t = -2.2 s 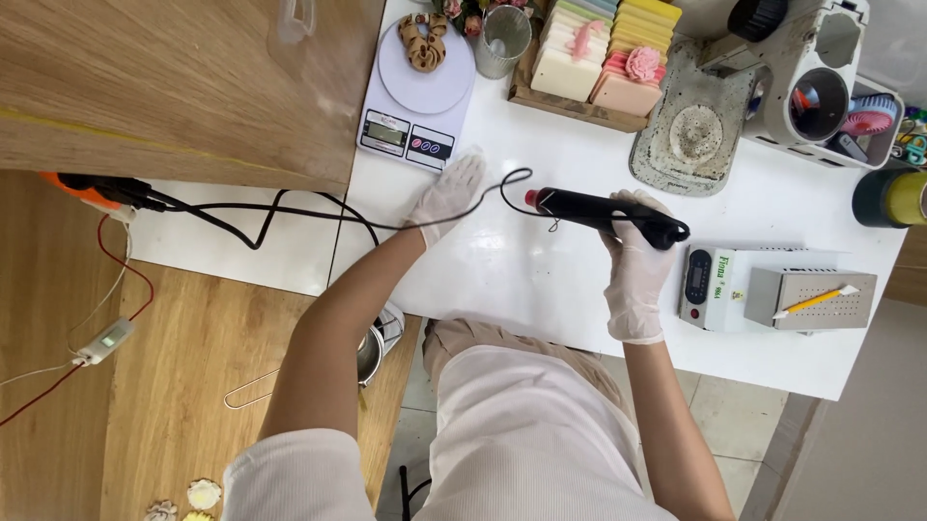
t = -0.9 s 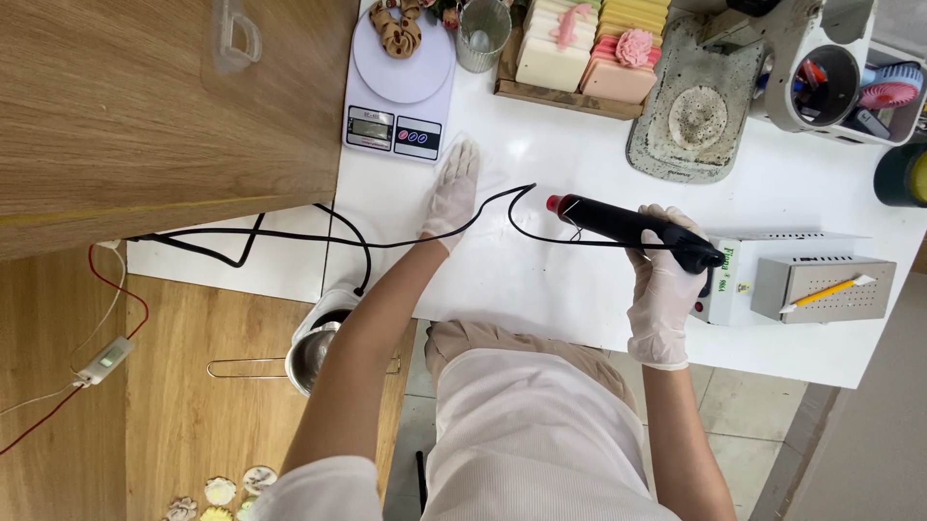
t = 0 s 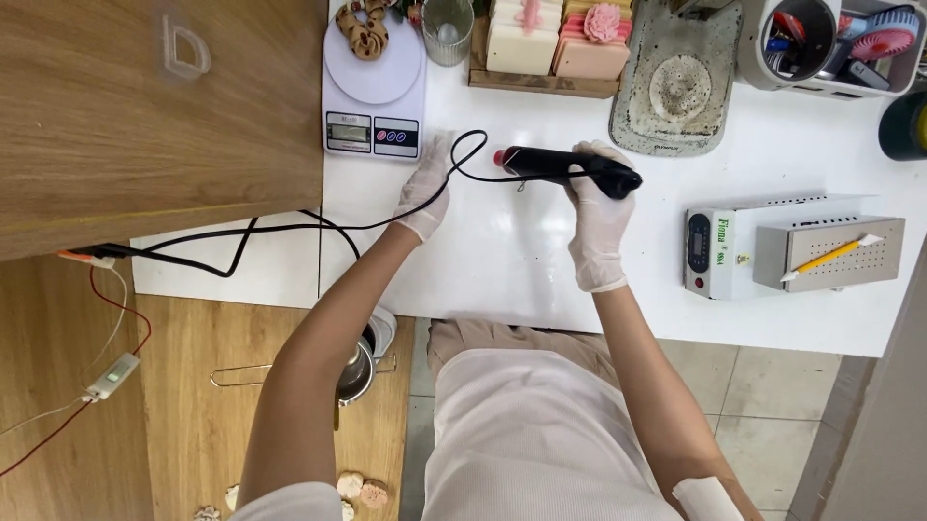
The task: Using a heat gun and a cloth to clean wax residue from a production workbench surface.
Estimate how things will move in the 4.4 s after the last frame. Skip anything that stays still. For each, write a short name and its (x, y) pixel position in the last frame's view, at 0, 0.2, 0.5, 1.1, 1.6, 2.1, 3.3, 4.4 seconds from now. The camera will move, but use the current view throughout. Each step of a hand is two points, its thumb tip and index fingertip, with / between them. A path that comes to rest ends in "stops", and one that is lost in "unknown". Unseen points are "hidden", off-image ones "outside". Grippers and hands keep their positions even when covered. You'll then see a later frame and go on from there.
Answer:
black heat gun with red nozzle: (565, 166) (548, 159) (565, 154) (623, 185) (611, 188) (624, 223) (582, 198) (481, 170)
small white wiping cloth: (442, 140) (446, 142) (453, 146) (465, 152) (461, 134) (469, 192) (431, 183) (376, 223)
left hand: (441, 157)/(439, 134) (427, 157)/(426, 120) (439, 145)/(449, 113) (460, 175)/(472, 150) (457, 165)/(477, 137) (464, 213)/(481, 189) (445, 180)/(460, 191) (364, 236)/(376, 223)
right hand: (576, 172)/(596, 150) (554, 164)/(572, 140) (567, 160)/(586, 136) (631, 193)/(662, 167) (623, 197)/(651, 174) (630, 229)/(659, 205) (598, 156)/(611, 148) (461, 140)/(483, 126)

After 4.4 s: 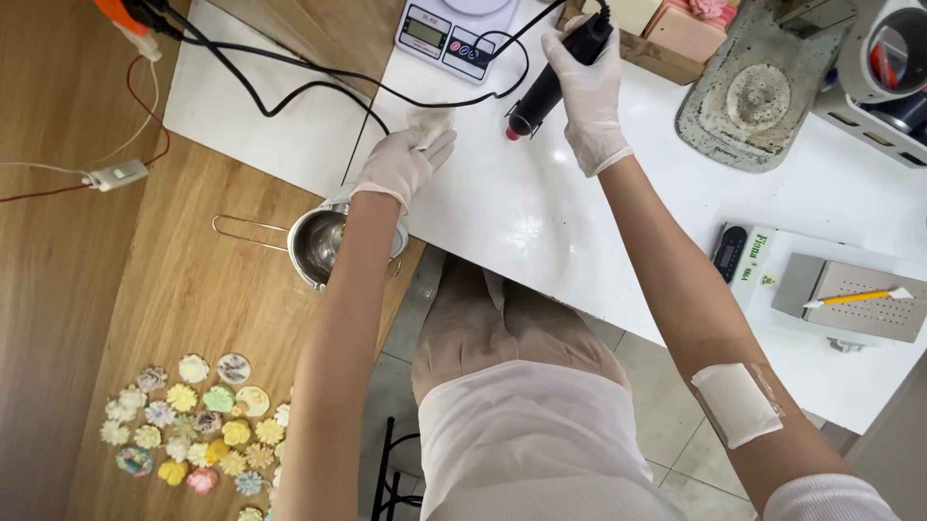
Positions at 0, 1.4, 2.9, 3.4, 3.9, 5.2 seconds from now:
black heat gun with red nozzle: (553, 81) (508, 69) (559, 84) (570, 93) (590, 91) (620, 104)
small white wiping cloth: (429, 126) (413, 95) (515, 201) (452, 122) (481, 125) (482, 117)
left hand: (415, 131)/(427, 129) (417, 109)/(412, 84) (508, 229)/(517, 201) (461, 154)/(466, 119) (478, 148)/(489, 117) (471, 145)/(486, 113)
right hand: (546, 41)/(570, 34) (508, 32)/(528, 28) (557, 57)/(581, 48) (563, 70)/(589, 58) (587, 63)/(613, 55) (617, 74)/(636, 67)

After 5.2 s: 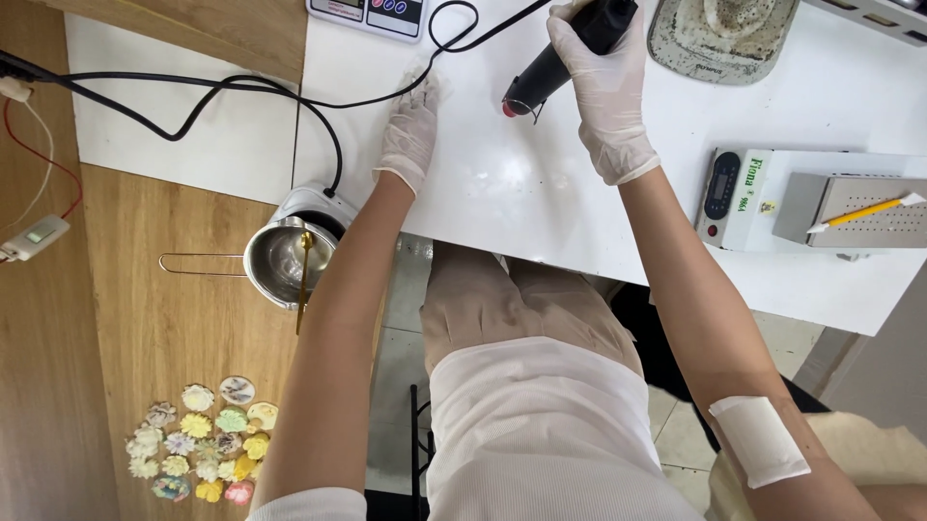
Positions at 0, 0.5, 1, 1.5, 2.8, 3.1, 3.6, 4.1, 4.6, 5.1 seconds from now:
black heat gun with red nozzle: (562, 61) (609, 46) (636, 57) (640, 57) (497, 139) (499, 145) (513, 148) (535, 127) (533, 115) (526, 99)
small white wiping cloth: (423, 84) (537, 166) (495, 58) (561, 171) (412, 167) (409, 178) (356, 187) (249, 207) outside outside
left hand: (419, 118)/(427, 78) (519, 187)/(543, 158) (484, 92)/(499, 54) (531, 187)/(558, 162) (422, 185)/(416, 149) (423, 191)/(414, 152) (10, 99)/outside outside outside outside
right hand: (553, 24)/(574, 11) (617, 7)/outside (642, 22)/(667, 10) (651, 20)/(676, 8) (476, 126)/(491, 98) (479, 131)/(493, 104) (494, 128)/(510, 103) (524, 104)/(544, 79) (520, 91)/(536, 65) (521, 78)/(535, 50)

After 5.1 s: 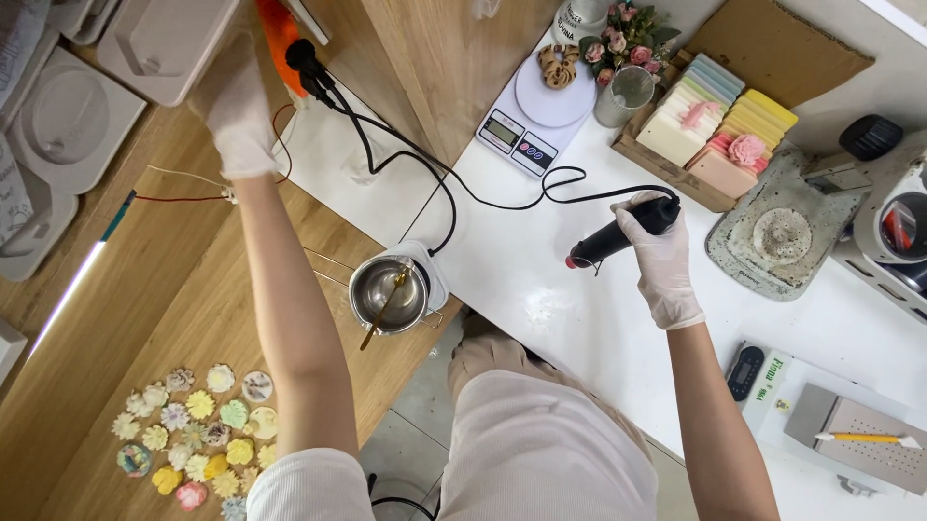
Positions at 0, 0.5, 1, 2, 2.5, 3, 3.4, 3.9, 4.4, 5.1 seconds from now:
black heat gun with red nozzle: (620, 234) (626, 233) (567, 222) (569, 225) (571, 262) (596, 272) (600, 260) (552, 292) (524, 297) (547, 307)
small white wiping cloth: (358, 169) (358, 169) (390, 109) (388, 164) (454, 333) (520, 299) (552, 332) (496, 301) (485, 303) (493, 307)
left hand: (276, 51)/(256, 34) (353, 157)/(333, 153) (326, 134)/(332, 136) (380, 199)/(381, 201) (461, 301)/(463, 269) (513, 295)/(526, 266) (534, 338)/(563, 318) (475, 295)/(488, 269) stops
right hand: (621, 219)/(638, 207) (627, 223)/(643, 206) (566, 219)/(574, 194) (570, 219)/(581, 193) (570, 249)/(579, 231) (598, 256)/(605, 238) (604, 251)/(612, 235) (539, 280)/(543, 266) (502, 299)/(507, 285) (524, 306)/(528, 292)

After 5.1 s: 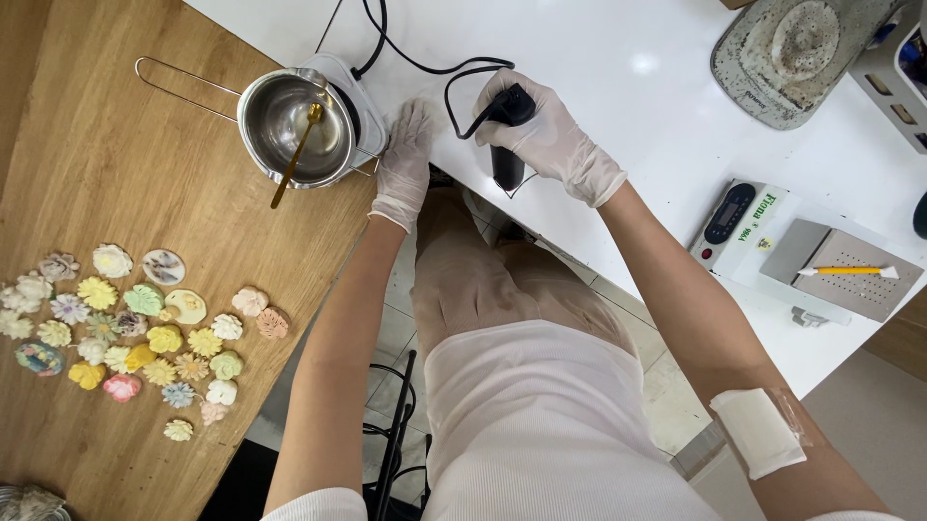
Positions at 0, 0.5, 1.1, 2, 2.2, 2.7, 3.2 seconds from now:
black heat gun with red nozzle: (508, 136) (512, 134) (563, 103) (599, 113) (614, 114) (590, 131) (587, 132)
small white wiping cloth: (422, 114) (419, 111) (518, 218) (534, 172) (547, 208) (482, 109) (483, 112)
left hand: (415, 143)/(427, 105) (413, 144)/(426, 105) (502, 220)/(526, 199) (508, 185)/(540, 158) (532, 218)/(560, 198) (472, 140)/(486, 105) (470, 143)/(487, 108)
right hand: (478, 138)/(482, 116) (486, 136)/(492, 114) (545, 89)/(550, 65) (575, 107)/(589, 84) (590, 104)/(605, 81) (567, 127)/(578, 108) (566, 122)/(576, 104)

